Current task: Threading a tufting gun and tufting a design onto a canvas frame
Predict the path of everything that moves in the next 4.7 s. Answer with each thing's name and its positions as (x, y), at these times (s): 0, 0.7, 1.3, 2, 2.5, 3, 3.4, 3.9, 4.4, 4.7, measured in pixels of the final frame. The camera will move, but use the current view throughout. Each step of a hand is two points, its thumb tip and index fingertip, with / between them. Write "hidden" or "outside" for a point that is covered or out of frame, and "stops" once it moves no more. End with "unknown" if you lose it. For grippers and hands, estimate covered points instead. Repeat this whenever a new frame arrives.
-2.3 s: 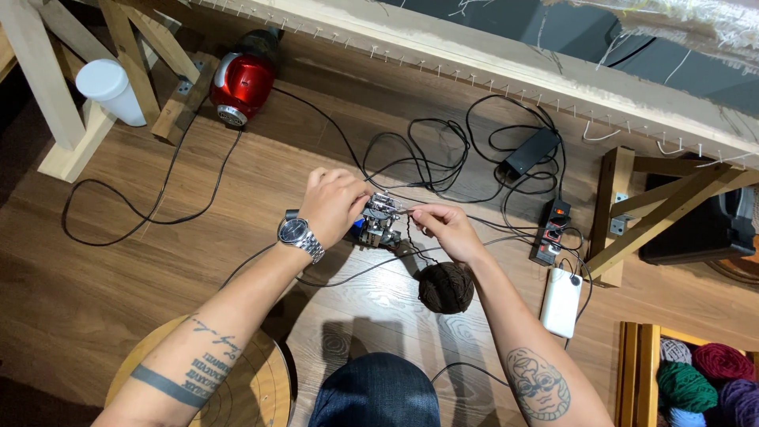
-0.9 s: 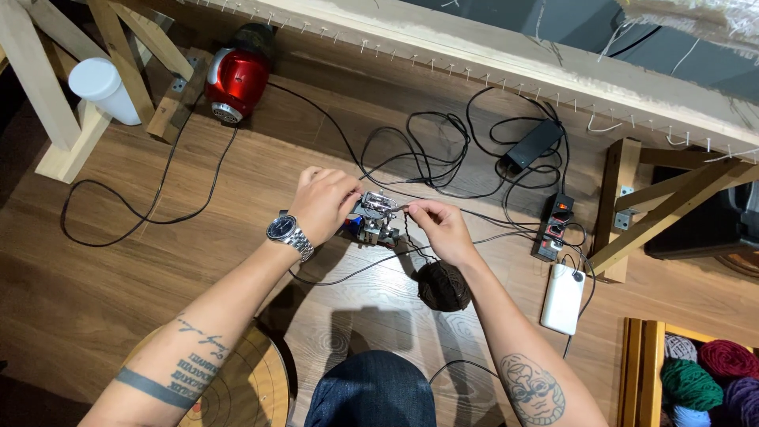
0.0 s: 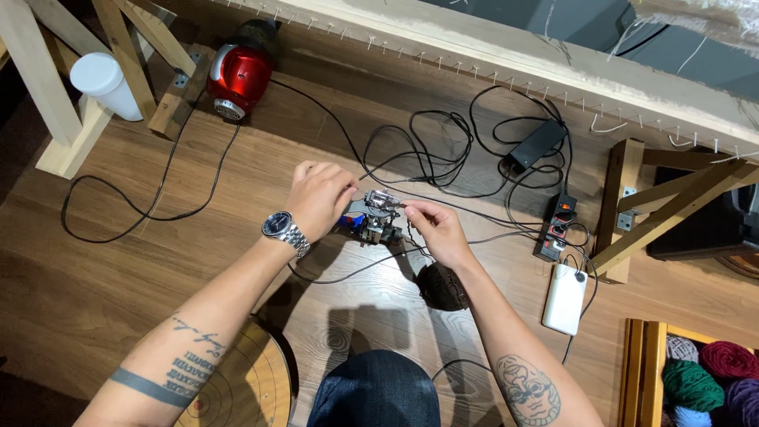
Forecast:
yarn threader with red handle: hidden hidden hidden hidden hidden hidden hidden (322, 191) (286, 184) (239, 184)
left hand: (353, 189)/(355, 189) (346, 190)/(349, 188) (369, 194)/(373, 191) (369, 195)/(373, 194) (368, 194)/(376, 196) (356, 193)/(363, 193) (353, 193)/(360, 193) (322, 181)/(328, 178) (278, 171)/(287, 171) (234, 172)/(238, 167)
right hand: (407, 209)/(402, 199) (404, 210)/(403, 200) (420, 210)/(416, 204) (417, 213)/(416, 204) (430, 209)/(428, 203) (417, 208)/(416, 202) (414, 208)/(412, 202) (401, 222)/(406, 198) (404, 214)/(405, 204) (405, 206)/(404, 194)

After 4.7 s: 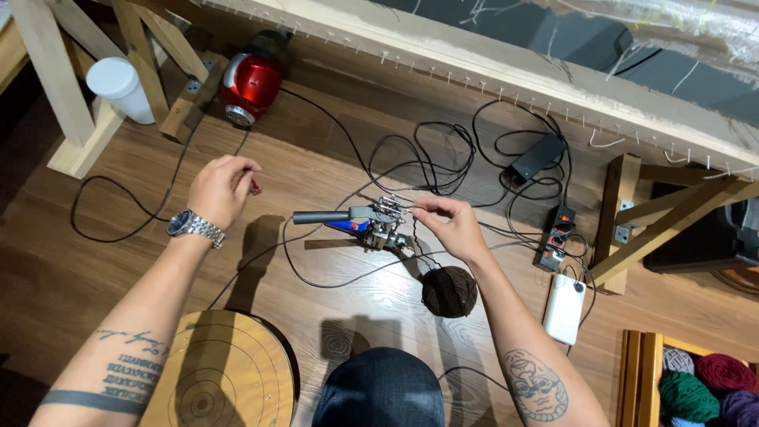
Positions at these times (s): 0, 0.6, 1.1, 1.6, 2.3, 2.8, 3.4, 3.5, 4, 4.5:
silver and blue tufting gun: (382, 225) (382, 225) (382, 225) (382, 225) (379, 225) (398, 212) (565, 116) (618, 103) outside hidden
yarn threader with red handle: (255, 187) (301, 113) outside outside outside outside outside outside outside hidden
left hand: (251, 176)/(255, 171) (308, 100)/(317, 88) outside (341, 106)/(348, 99) (339, 225)/(330, 222) (337, 210)/(327, 224) (394, 191)/(367, 243) (439, 164)/(417, 195) outside/(666, 112) unknown
right hand: (414, 212)/(413, 201) (377, 47)/(382, 43) outside outside outside (522, 179)/(515, 193) outside outside unknown

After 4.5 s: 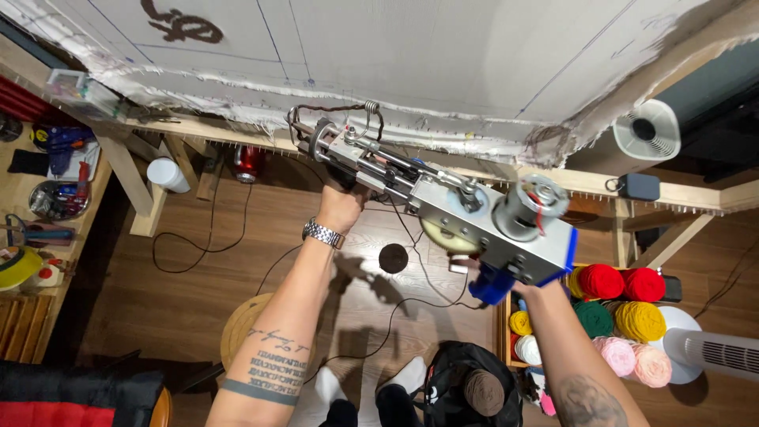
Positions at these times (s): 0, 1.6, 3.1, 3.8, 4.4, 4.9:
silver and blue tufting gun: (445, 208) (160, 168) outside outside (195, 96) (251, 125)
dark brown yarn strand: (332, 108) hidden outside stops
left hand: (363, 177)/(369, 163) (77, 137)/(58, 125) (52, 52)/(51, 42) (11, 14)/(8, 17) (143, 96)/(141, 84) (202, 132)/(202, 123)

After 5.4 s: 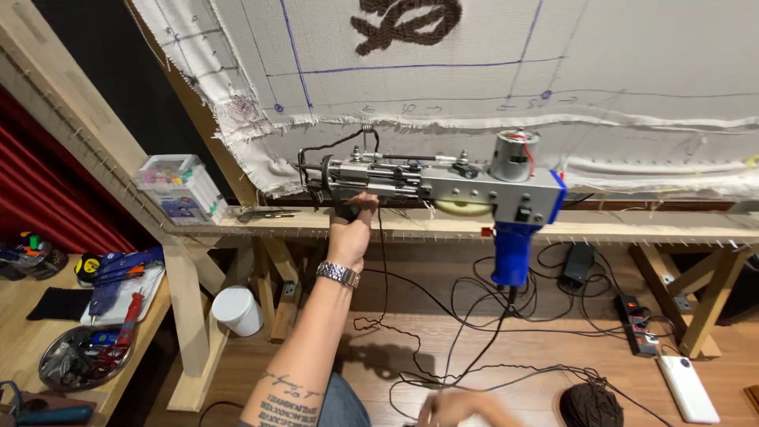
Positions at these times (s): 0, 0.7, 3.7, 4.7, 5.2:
silver and blue tufting gun: (451, 187) (453, 201) (461, 190) (428, 172) (435, 182)
left hand: (373, 204)/(369, 201) (385, 215)/(380, 213) (253, 348)/(266, 341) (370, 190)/(372, 188) (388, 189)/(390, 191)
right hand: (430, 414)/(426, 412) (495, 233)/(496, 236) (494, 229)/(499, 230) (457, 205)/(461, 217) (428, 228)/(447, 239)

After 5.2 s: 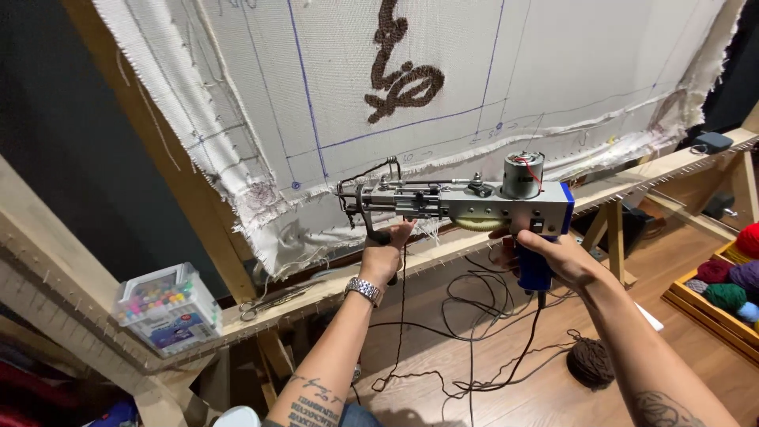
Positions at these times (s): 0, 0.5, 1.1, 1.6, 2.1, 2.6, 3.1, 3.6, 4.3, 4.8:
silver and blue tufting gun: (468, 205) (478, 198) (481, 187) (490, 186) (488, 190) (485, 185) (469, 194) (479, 213) (481, 260) (482, 267)
dark brown yarn strand: (368, 171) (368, 171) (368, 171) (368, 171) (368, 171) (368, 171) (368, 171) (368, 171) (397, 228) (378, 233)
left hand: (417, 228)/(413, 230) (408, 223)/(412, 212) (425, 217)/(415, 215) (417, 212)/(426, 214) (418, 227)/(418, 234) (412, 223)/(426, 218) (409, 215)/(415, 216) (400, 224)/(415, 233) (431, 269)/(426, 273) (433, 268)/(433, 277)
right hand: (501, 238)/(502, 245) (529, 240)/(523, 256) (547, 223)/(538, 239) (548, 221)/(530, 229) (544, 222)/(524, 236) (547, 218)/(522, 229) (530, 230)/(513, 236) (539, 259)/(535, 243) (395, 230)/(396, 218) (386, 231)/(389, 233)

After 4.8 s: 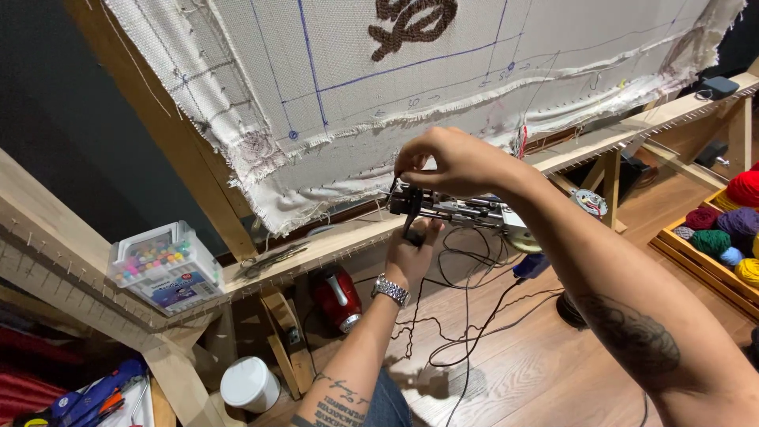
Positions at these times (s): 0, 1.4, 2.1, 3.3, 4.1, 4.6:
silver and blue tufting gun: (492, 216) (492, 221) (487, 202) (447, 198) (428, 208) (495, 240)
dark brown yarn strand: (395, 180) (385, 185) (370, 182) (370, 182) (396, 186) (434, 180)
left hand: (443, 218)/(441, 228) (440, 227)/(447, 235) (417, 219)/(431, 229) (398, 222)/(407, 221) (415, 227)/(422, 241) (432, 257)/(429, 272)
right hand: (401, 179)/(402, 182) (395, 185)/(386, 180) (604, 124)/(569, 140) (515, 221)/(526, 164) (421, 184)/(411, 167) (448, 180)/(442, 181)

